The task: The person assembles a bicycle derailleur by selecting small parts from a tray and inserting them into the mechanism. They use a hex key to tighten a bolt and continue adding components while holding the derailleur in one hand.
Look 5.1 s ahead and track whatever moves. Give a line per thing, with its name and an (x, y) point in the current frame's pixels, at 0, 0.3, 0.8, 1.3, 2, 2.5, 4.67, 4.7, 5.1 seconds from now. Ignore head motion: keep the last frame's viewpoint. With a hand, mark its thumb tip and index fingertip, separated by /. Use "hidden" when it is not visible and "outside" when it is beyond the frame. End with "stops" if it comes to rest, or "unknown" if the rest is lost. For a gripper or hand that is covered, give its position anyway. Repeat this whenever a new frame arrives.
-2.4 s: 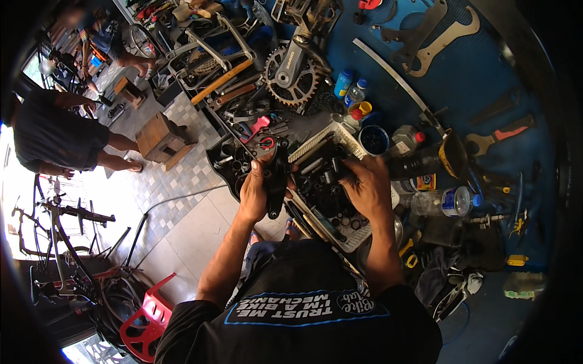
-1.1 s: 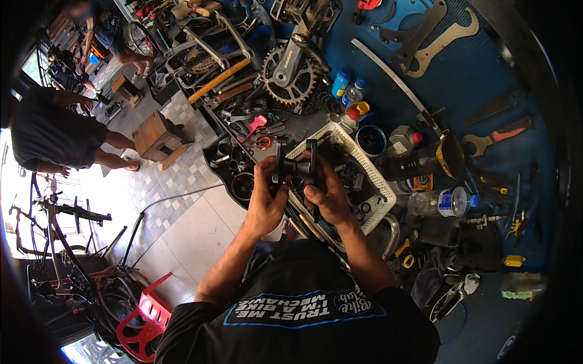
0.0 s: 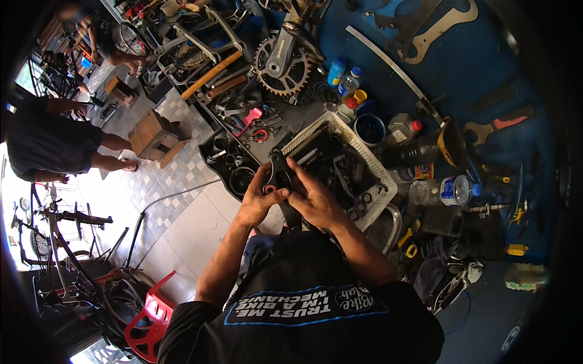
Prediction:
black rocker linkage with red bearing: (279, 187) (281, 190) (264, 209) (258, 207) (259, 209) (264, 205) (264, 208) (264, 208) (242, 211)
black linkage side plate: (285, 189) (285, 192) (267, 212) (265, 209) (267, 208) (272, 205) (266, 209) (266, 209) (244, 211)
left hand: (288, 191)/(276, 164) (283, 187)/(277, 170) (259, 203)/(266, 193) (247, 192)/(266, 195) (248, 193)/(266, 197) (255, 188)/(272, 191) (260, 199)/(255, 187) (258, 199)/(254, 187) (233, 202)/(236, 190)
right hand: (287, 194)/(289, 159) (290, 191)/(288, 164) (279, 207)/(279, 192) (364, 170)/(364, 163) (372, 167)/(374, 157) (388, 185)/(388, 181) (362, 196)/(368, 190) (360, 196)/(368, 190) (365, 190)/(370, 187)

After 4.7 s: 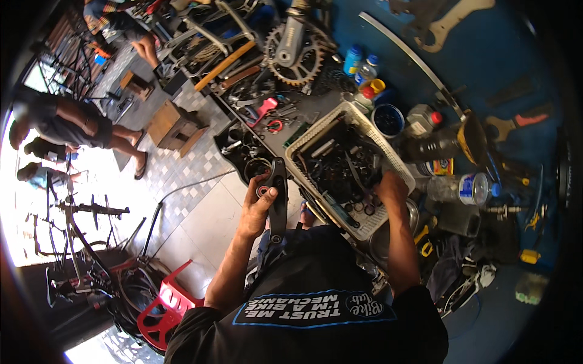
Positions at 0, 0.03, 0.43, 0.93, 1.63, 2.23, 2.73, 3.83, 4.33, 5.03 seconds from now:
black rocker linkage with red bearing: (278, 197) (278, 198) (255, 200) (220, 218) (230, 222) (230, 214) (244, 217) (279, 201) (286, 199) (344, 206)
black linkage side plate: (280, 198) (280, 198) (257, 200) (222, 218) (232, 222) (231, 215) (245, 218) (279, 202) (287, 201) (344, 208)
small silver bolt: hidden hidden hidden hidden (216, 202) (263, 183) (298, 217) hidden hidden hidden
left hand: (273, 189)/(269, 176) (271, 189)/(268, 176) (245, 192)/(250, 179) (204, 211)/(210, 197) (214, 207)/(223, 200) (209, 198)/(237, 194) (236, 196)/(252, 201) (272, 183)/(275, 176) (287, 182)/(292, 181) (355, 192)/(351, 190)
right hand: (379, 186)/(385, 181) (378, 186)/(386, 181) (383, 180)/(388, 177) (395, 167)/(399, 162) (220, 210)/(224, 203) (268, 187)/(258, 193) (301, 215)/(295, 219) (293, 223)/(283, 204) (299, 213)/(302, 199) (400, 280)/(401, 277)

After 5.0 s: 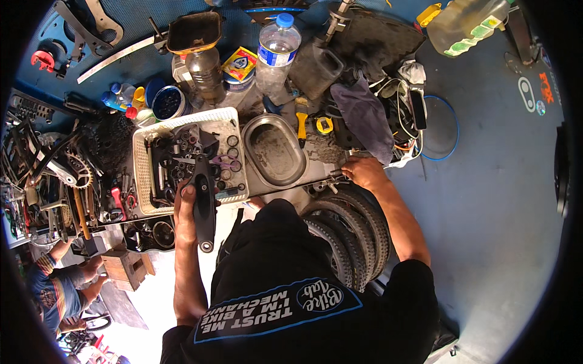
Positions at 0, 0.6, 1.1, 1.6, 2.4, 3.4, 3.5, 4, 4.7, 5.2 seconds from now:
black rocker linkage with red bearing: (204, 200) (212, 199) (209, 214) (172, 274) (180, 305) (184, 319) (183, 318) (180, 312) stops
black linkage side plate: (205, 201) (213, 199) (210, 214) (173, 273) (180, 305) (184, 319) (183, 318) (180, 311) stops
long L-shaped hex key: (341, 173) (332, 170) (309, 106) (96, 335) (132, 361) (152, 362) (148, 360) (139, 346) (131, 352) (133, 352)
left hand: (188, 187)/(201, 181) (197, 181)/(206, 177) (191, 200)/(202, 194) (153, 276)/(162, 264) (164, 312)/(167, 301) (169, 327)/(171, 314) (167, 327)/(169, 313) (162, 319)/(165, 305) stops
right hand: (345, 169)/(343, 166) (341, 164)/(338, 159) (336, 117)/(314, 97) (106, 295)/(108, 287) (139, 342)/(138, 343) (158, 348)/(154, 346) (157, 349)/(153, 345) (148, 335)/(141, 334) (145, 341)/(141, 336) (146, 340)/(141, 338)

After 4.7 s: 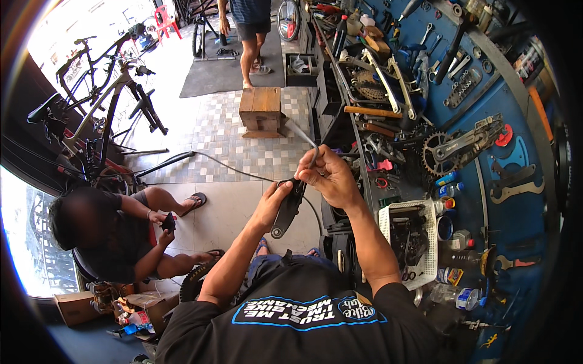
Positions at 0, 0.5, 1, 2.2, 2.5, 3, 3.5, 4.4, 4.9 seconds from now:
black rocker linkage with red bearing: (289, 206) (289, 206) (290, 206) (281, 194) (276, 204) (270, 211) (270, 212) (274, 208) (296, 212)
black linkage side plate: (290, 207) (289, 207) (291, 207) (297, 200) (286, 209) (274, 214) (275, 215) (281, 213) hidden
long L-shaped hex key: (313, 156) (313, 159) (322, 162) (339, 215) (338, 210) (307, 180) (282, 192) (314, 177) (317, 178)
left hand: (286, 181)/(294, 188) (286, 181)/(294, 189) (288, 182)/(295, 189) (263, 184)/(295, 186) (270, 196)/(295, 190) (262, 204)/(286, 197) (262, 206)/(281, 198) (270, 201)/(291, 203) (279, 196)/(298, 201)
right hand: (298, 171)/(302, 167) (299, 174)/(298, 164) (302, 175)/(296, 165) (337, 199)/(334, 193) (335, 198)/(331, 192) (300, 195)/(301, 182) (281, 201)/(287, 191) (289, 195)/(292, 180) (301, 191)/(305, 182)

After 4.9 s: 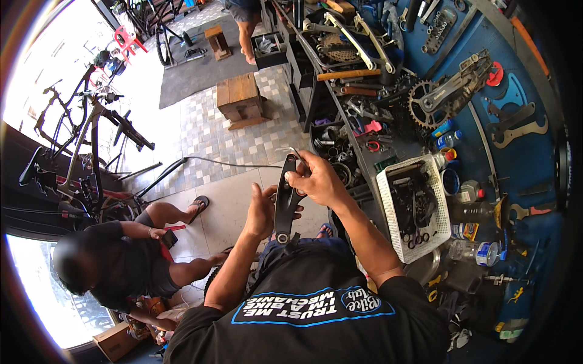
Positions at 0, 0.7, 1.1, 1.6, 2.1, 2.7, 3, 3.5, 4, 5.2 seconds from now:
long L-shaped hex key: (300, 158) (316, 155) (309, 158) (289, 161) (302, 153) (242, 206) (236, 205) (253, 166) (318, 153) (319, 166)
left hand: (266, 184)/(287, 184) (282, 186)/(285, 181) (281, 185)/(283, 182) (279, 187)/(282, 185) (280, 186)/(283, 185) (286, 186)/(287, 180) (288, 206)/(290, 189) (293, 193)/(283, 182) (286, 186)/(282, 182) (288, 188)/(283, 182)
right hand: (285, 176)/(289, 165) (317, 157)/(311, 150) (302, 164)/(296, 159) (289, 163)/(282, 141) (290, 162)/(283, 161) (279, 197)/(269, 156) (261, 217)/(252, 203) (283, 176)/(276, 172) (307, 161)/(304, 155) (293, 169)/(294, 160)

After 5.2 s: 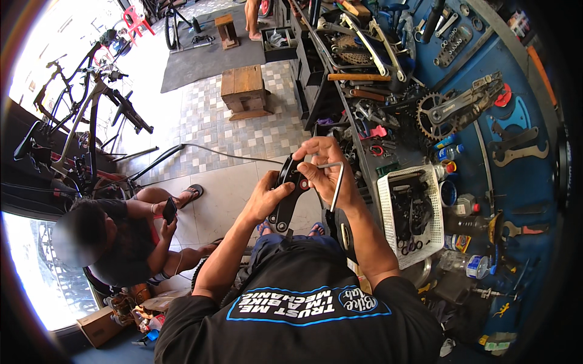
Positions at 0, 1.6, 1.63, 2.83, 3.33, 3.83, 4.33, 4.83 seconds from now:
black rocker linkage with red bearing: (286, 193) (288, 196) (288, 195) (289, 192) (269, 182) (262, 193) (267, 187) (266, 184)
long L-shaped hex key: (329, 166) (319, 163) (322, 162) (334, 157) (347, 168) (344, 179) (341, 169) (331, 186)
left hand: (291, 184)/(286, 178) (294, 188)/(289, 183) (294, 187)/(289, 182) (292, 185)/(289, 181) (250, 175)/(291, 163) (245, 180)/(287, 168) (237, 187)/(291, 166) (243, 181)/(288, 168)
right hand: (302, 165)/(303, 156) (303, 170)/(305, 158) (303, 171)/(306, 159) (315, 166)/(310, 158) (360, 162)/(365, 140) (330, 182)/(338, 171) (329, 172)/(327, 164) (375, 163)/(342, 168)

